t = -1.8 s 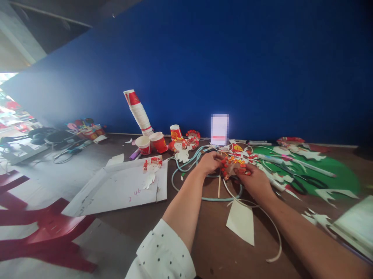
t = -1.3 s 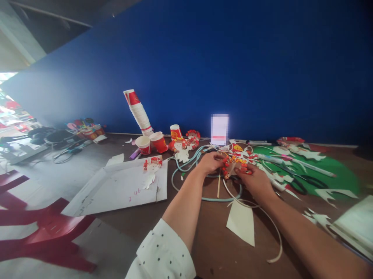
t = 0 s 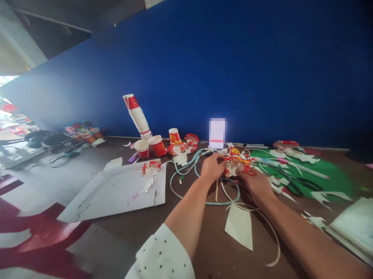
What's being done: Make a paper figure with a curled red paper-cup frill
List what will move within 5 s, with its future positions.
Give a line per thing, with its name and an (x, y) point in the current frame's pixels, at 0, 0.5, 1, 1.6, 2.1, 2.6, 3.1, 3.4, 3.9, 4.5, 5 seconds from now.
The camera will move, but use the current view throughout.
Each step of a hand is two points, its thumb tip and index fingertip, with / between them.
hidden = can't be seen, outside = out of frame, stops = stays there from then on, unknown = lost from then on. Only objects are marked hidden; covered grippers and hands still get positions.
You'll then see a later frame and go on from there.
left hand: (226, 162)/(226, 160) (225, 162)/(222, 159) (224, 161)/(225, 158) (222, 162)/(224, 160) (220, 165)/(222, 162) stops

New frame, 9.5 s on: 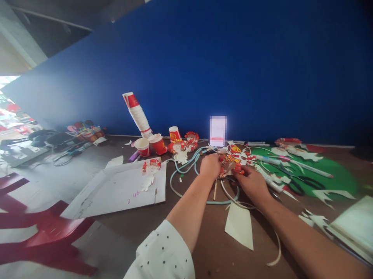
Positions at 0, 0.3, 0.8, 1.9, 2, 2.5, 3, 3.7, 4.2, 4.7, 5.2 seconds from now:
red and white paper-cup figure with frill: (231, 166) (235, 162) (232, 162) (233, 163) (233, 163) (236, 163) (238, 157) (240, 164) stops
left hand: (218, 162)/(220, 162) (222, 157)/(224, 158) (223, 159)/(225, 157) (225, 159)/(226, 158) (225, 159)/(225, 158) (228, 158)/(227, 155) (232, 157)/(234, 155) (236, 158)/(239, 157) (236, 157)/(240, 157) (237, 156)/(239, 155) (237, 156)/(236, 157)
right hand: (233, 170)/(232, 169) (237, 168)/(235, 165) (238, 164)/(235, 165) (237, 165)/(236, 166) (237, 165)/(236, 166) (239, 166)/(240, 164) (235, 161)/(247, 142) (239, 158)/(237, 158) (239, 157)/(238, 159) (239, 158)/(238, 158) (238, 158)/(239, 156)

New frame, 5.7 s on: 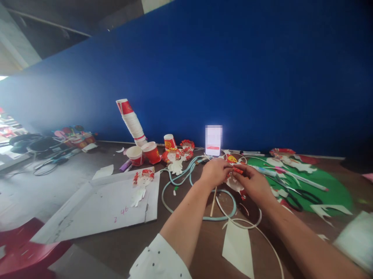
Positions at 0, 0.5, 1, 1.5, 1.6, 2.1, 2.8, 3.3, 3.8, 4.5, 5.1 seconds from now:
red and white paper-cup figure with frill: (235, 177) (235, 177) (235, 177) (239, 173) (243, 173) (232, 165) (241, 169) (239, 171) (239, 172) (240, 174) (240, 174)
left hand: (232, 168)/(233, 169) (231, 169)/(232, 169) (230, 170)/(232, 170) (235, 165)/(225, 152) (242, 175)/(230, 156) (226, 163)/(224, 160) (238, 169)/(233, 155) (231, 164)/(233, 161) (233, 164)/(234, 162) (234, 166)/(234, 166) (232, 165)/(233, 163)
right hand: (233, 172)/(233, 166) (234, 170)/(233, 167) (234, 171)/(233, 167) (242, 166)/(242, 164) (244, 165)/(245, 163) (236, 166)/(242, 159) (245, 169)/(245, 166) (242, 170)/(242, 167) (238, 172)/(238, 170) (240, 171)/(239, 175) (240, 173)/(240, 174)

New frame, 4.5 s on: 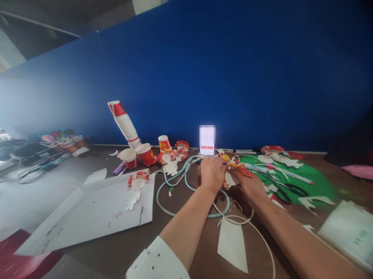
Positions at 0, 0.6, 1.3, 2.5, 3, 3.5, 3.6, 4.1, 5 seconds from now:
right hand: (232, 169)/(231, 173) (232, 171)/(233, 172) (231, 173)/(234, 176) (230, 175)/(233, 180) (231, 175)/(232, 180) (230, 175)/(232, 179) (230, 175)/(232, 179) (231, 176)/(234, 182) (232, 175)/(235, 180)

